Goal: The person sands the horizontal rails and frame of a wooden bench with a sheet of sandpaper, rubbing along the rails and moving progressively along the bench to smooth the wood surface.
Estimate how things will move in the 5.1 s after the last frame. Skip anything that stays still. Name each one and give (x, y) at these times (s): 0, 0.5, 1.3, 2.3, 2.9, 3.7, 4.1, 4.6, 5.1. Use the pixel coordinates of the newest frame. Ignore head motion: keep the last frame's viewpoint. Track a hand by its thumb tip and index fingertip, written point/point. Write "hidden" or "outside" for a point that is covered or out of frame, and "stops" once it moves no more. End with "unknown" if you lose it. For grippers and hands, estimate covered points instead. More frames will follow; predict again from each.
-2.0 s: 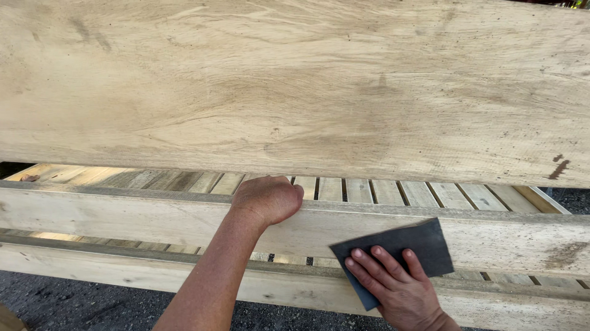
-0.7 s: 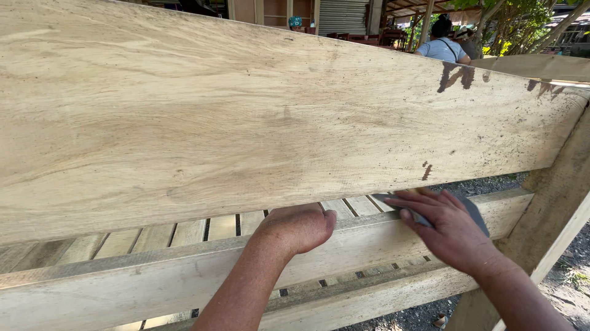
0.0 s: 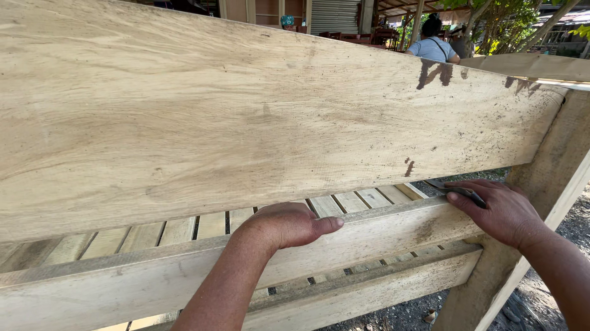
dark gray sandpaper sheet: (466, 193) (443, 199) (383, 218) (402, 216) (397, 222) (467, 219) (462, 211) (467, 208) (456, 216)
left hand: (341, 225)/(311, 232) (335, 255)/(306, 233) (330, 258)/(307, 236) stops
right hand: (443, 193)/(449, 183) (423, 196)/(420, 180) (362, 233)/(351, 211) (379, 230)/(374, 211) (376, 240)/(371, 213) (453, 211)/(473, 202) (444, 216)/(474, 202) (453, 211)/(479, 196) (444, 221)/(442, 225)

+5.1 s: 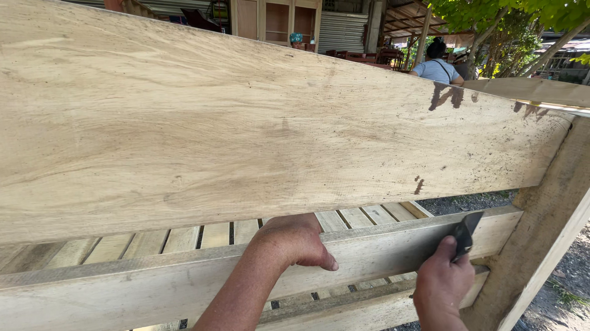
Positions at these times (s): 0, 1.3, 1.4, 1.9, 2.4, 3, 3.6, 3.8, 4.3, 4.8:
dark gray sandpaper sheet: (463, 236) (435, 263) (443, 256) (440, 254) (389, 292) (414, 285) (396, 275) (405, 269) (435, 262) (451, 251)
left hand: (335, 272)/(314, 246) (334, 270)/(312, 243) (335, 270)/(310, 242) (330, 267)/(310, 238) (382, 270)/(381, 261) (380, 234)/(378, 233) (357, 263)/(328, 243) (354, 264)/(329, 238) (354, 267)/(331, 242) (356, 266)/(329, 247)
right hand: (451, 241)/(448, 244) (418, 283)/(418, 247) (420, 284)/(439, 248) (418, 272)/(432, 241) (401, 302)/(390, 282) (427, 286)/(420, 249) (372, 290)/(404, 267) (373, 263)/(407, 249) (407, 262)/(431, 244) (427, 253)/(448, 235)

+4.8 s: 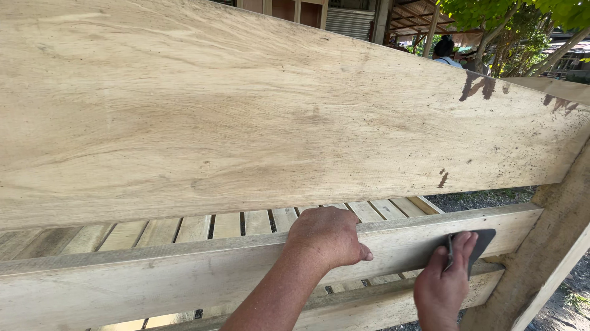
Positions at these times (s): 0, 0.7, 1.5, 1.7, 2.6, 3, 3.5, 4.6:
dark gray sandpaper sheet: (466, 248) (493, 247) (446, 271) (471, 259) (480, 250) (481, 243) (482, 240) (433, 252)
left hand: (374, 260)/(345, 241) (373, 261)/(347, 241) (373, 263)/(347, 240) (375, 262)/(347, 239) (373, 262)/(346, 238) (373, 261)/(346, 241) (372, 261)/(347, 237) (371, 261)/(347, 229)
right hand: (442, 249)/(464, 232) (480, 242)/(486, 238) (421, 267)/(445, 253) (448, 257)/(469, 246) (458, 248)/(479, 236) (448, 250)/(472, 230) (447, 253)/(469, 229) (407, 267)/(422, 236)

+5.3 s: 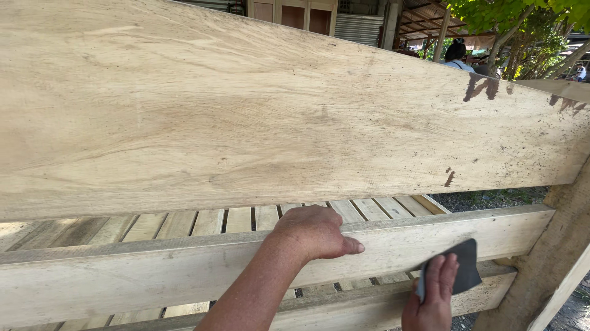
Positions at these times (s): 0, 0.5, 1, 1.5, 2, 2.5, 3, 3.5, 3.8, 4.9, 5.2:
dark gray sandpaper sheet: (450, 270) (442, 280) (436, 278) (479, 267) (506, 259) (440, 269) (413, 278) (393, 280) (302, 304) (368, 282) (500, 278)
left hand: (367, 250)/(335, 240) (354, 249)/(321, 241) (352, 252)/(315, 245) (353, 253)/(311, 253) (351, 252)/(311, 251) (352, 251)/(313, 253) (346, 255)/(325, 247) (340, 252)/(318, 248) (339, 251)/(318, 248) (310, 253)/(285, 249) (310, 250)/(286, 248)
right hand: (419, 282)/(441, 256) (405, 287)/(426, 262) (409, 264)/(439, 256) (465, 249)/(482, 256) (513, 240)/(506, 237) (431, 247)/(450, 251) (402, 260)/(425, 264) (381, 268)/(400, 265) (315, 283)/(331, 272) (377, 272)/(375, 268) (466, 273)/(495, 273)

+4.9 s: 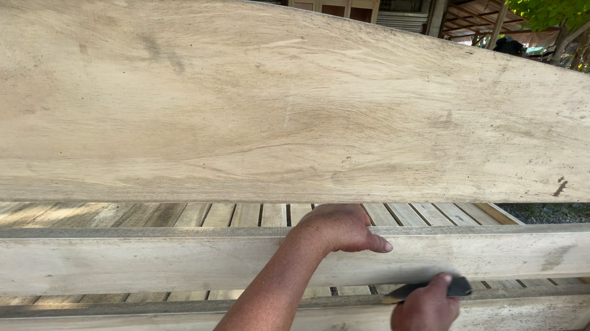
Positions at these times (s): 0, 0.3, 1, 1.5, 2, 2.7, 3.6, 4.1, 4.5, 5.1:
dark gray sandpaper sheet: (435, 289) (586, 300) (419, 302) (404, 297) (351, 306) (404, 299) (299, 299) (404, 302) (312, 310) (330, 329)
left hand: (390, 253)/(359, 247) (390, 251)/(360, 247) (391, 251)/(363, 238) (390, 252)/(358, 245) (401, 261)/(366, 243) (398, 260)/(368, 238) (361, 259)/(339, 224) (361, 261)/(342, 231) (359, 258)/(337, 224) (354, 259)/(329, 234)
right hand: (447, 279)/(442, 276) (543, 291)/(579, 294) (375, 309)/(376, 275) (372, 306)/(365, 280) (316, 328)/(313, 288) (383, 321)/(373, 281) (261, 318)/(268, 284) (376, 325)/(374, 277) outside/(290, 321) outside

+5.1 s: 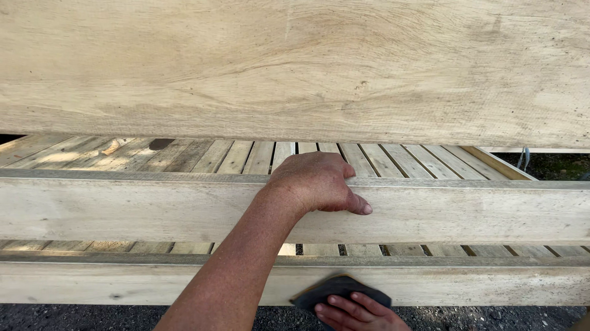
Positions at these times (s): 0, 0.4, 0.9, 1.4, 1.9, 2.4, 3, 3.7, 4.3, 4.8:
dark gray sandpaper sheet: (339, 294) (305, 297) (353, 302) (409, 310) (357, 297) (292, 292) (265, 286) (234, 275) (235, 269) (364, 279)
left hand: (366, 218)/(340, 195) (371, 216)/(352, 181) (375, 216)/(358, 188) (358, 215)/(324, 187) (356, 217)/(326, 185) (352, 217)/(323, 184) (316, 215)/(285, 195) (260, 214)/(233, 190) (266, 214)/(241, 196) (268, 214)/(244, 187)
right hand: (348, 324)/(324, 310) (299, 330)/(282, 311) outside/(335, 319) (385, 330)/(368, 312) (351, 319)/(334, 304) (285, 326)/(265, 303) (254, 317)/(237, 290) (224, 315)/(206, 284) (216, 313)/(200, 281) (329, 291)/(342, 269)

